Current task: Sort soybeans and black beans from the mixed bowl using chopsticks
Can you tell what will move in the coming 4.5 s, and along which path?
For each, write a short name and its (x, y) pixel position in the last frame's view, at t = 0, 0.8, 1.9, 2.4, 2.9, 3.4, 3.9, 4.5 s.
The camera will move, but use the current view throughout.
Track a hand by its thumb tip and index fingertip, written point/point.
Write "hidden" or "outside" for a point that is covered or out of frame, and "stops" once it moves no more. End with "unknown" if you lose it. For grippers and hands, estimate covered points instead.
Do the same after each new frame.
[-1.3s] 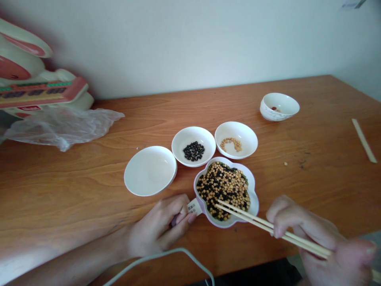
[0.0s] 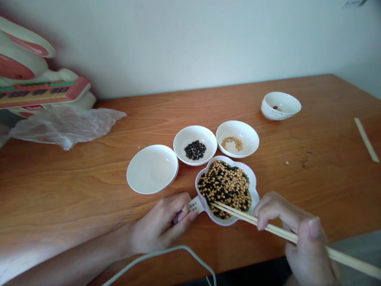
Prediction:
pair of wooden chopsticks: (280, 232) (278, 232) (278, 215) (260, 198) (274, 214) (283, 232) (282, 233) (282, 223)
black bean: hidden hidden (217, 184) (205, 155) hidden hidden hidden hidden
right hand: (311, 228)/(261, 234) (333, 238)/(266, 238) outside/(285, 226) (293, 194)/(240, 187) (360, 234)/(265, 216) outside/(279, 237) (361, 263)/(272, 240) outside/(281, 233)

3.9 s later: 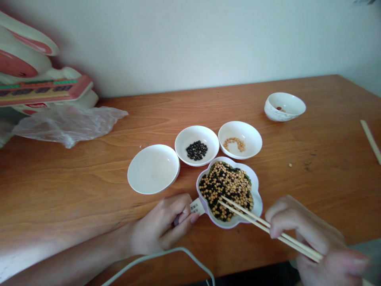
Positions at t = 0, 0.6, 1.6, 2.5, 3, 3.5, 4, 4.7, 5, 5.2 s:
pair of wooden chopsticks: (286, 238) (286, 228) (290, 227) (302, 196) (297, 194) (307, 216) (307, 214) (306, 211) (307, 214) (304, 215)
right hand: (373, 276)/(276, 245) outside/(285, 239) (355, 242)/(276, 228) outside/(295, 194) (354, 196)/(280, 184) outside/(298, 216) unknown

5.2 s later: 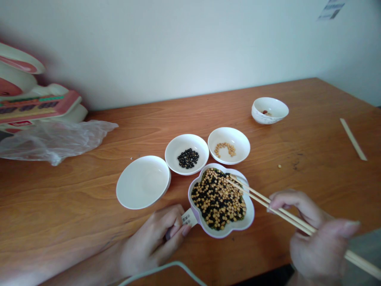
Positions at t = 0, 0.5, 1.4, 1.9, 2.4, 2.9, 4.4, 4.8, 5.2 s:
pair of wooden chopsticks: (291, 218) (288, 216) (287, 219) (287, 218) (290, 219) (292, 208) (292, 220) (291, 216) (291, 216)
yellow soybean: hidden hidden hidden hidden (229, 179) (234, 157) hidden hidden hidden
right hand: (362, 238)/(274, 212) (319, 211)/(271, 209) (329, 223)/(269, 214) (307, 210)/(270, 211) (325, 216)/(278, 216) (361, 224)/(282, 202) (354, 231)/(272, 212) (347, 222)/(269, 208) (355, 226)/(270, 210)

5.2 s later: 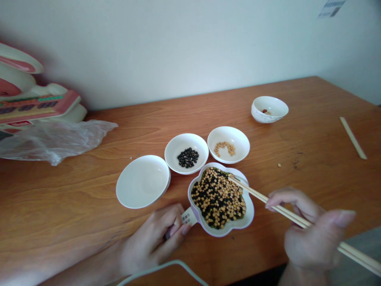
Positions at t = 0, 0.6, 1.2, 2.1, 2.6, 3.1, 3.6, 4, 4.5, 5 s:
pair of wooden chopsticks: (291, 214) (288, 214) (287, 214) (290, 221) (280, 230) (276, 229) (276, 230) (275, 223) (253, 214) (268, 227)
black bean: hidden hidden hidden hidden hidden hidden (210, 197) (214, 179) hidden hidden
right hand: (354, 224)/(270, 209) (355, 221)/(270, 208) (338, 216)/(267, 208) (363, 242)/(271, 215) (343, 232)/(264, 232) (316, 227)/(257, 230) (318, 226)/(258, 231) outside/(271, 225) (296, 218)/(235, 205) (344, 247)/(255, 231)

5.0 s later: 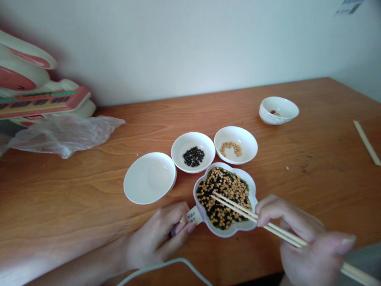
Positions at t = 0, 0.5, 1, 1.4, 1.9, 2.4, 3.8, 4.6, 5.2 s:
pair of wooden chopsticks: (279, 231) (275, 230) (276, 231) (273, 229) (265, 212) (262, 221) (264, 222) stops
left hand: (190, 225)/(178, 234) (189, 226)/(178, 235) (190, 226)/(178, 235) (190, 226)/(178, 234) (191, 224)/(178, 231) (189, 217)/(178, 223) (190, 219)/(197, 185) (190, 221)/(195, 201) (189, 221)/(199, 187)
right hand: (366, 258)/(264, 234) (317, 228)/(254, 231) (311, 225)/(253, 229) (358, 252)/(262, 233) (335, 231)/(255, 216) (320, 237)/(252, 219) (306, 227)/(248, 221) stops

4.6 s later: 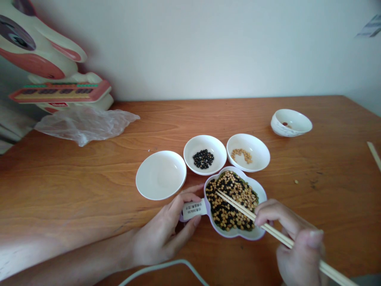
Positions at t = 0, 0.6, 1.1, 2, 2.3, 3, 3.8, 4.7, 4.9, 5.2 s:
pair of wooden chopsticks: (276, 234) (276, 233) (277, 233) (279, 233) (282, 233) (273, 222) (293, 233) (295, 236) stops
left hand: (196, 223)/(203, 203) (196, 222)/(210, 189) stops
right hand: (324, 243)/(258, 231) (322, 243)/(257, 230) (324, 248)/(258, 230) (306, 230)/(256, 224) (308, 228)/(255, 224) (321, 235)/(252, 209) (333, 237)/(266, 222) (325, 233)/(269, 224) (327, 236)/(270, 227) (331, 233)/(273, 227)

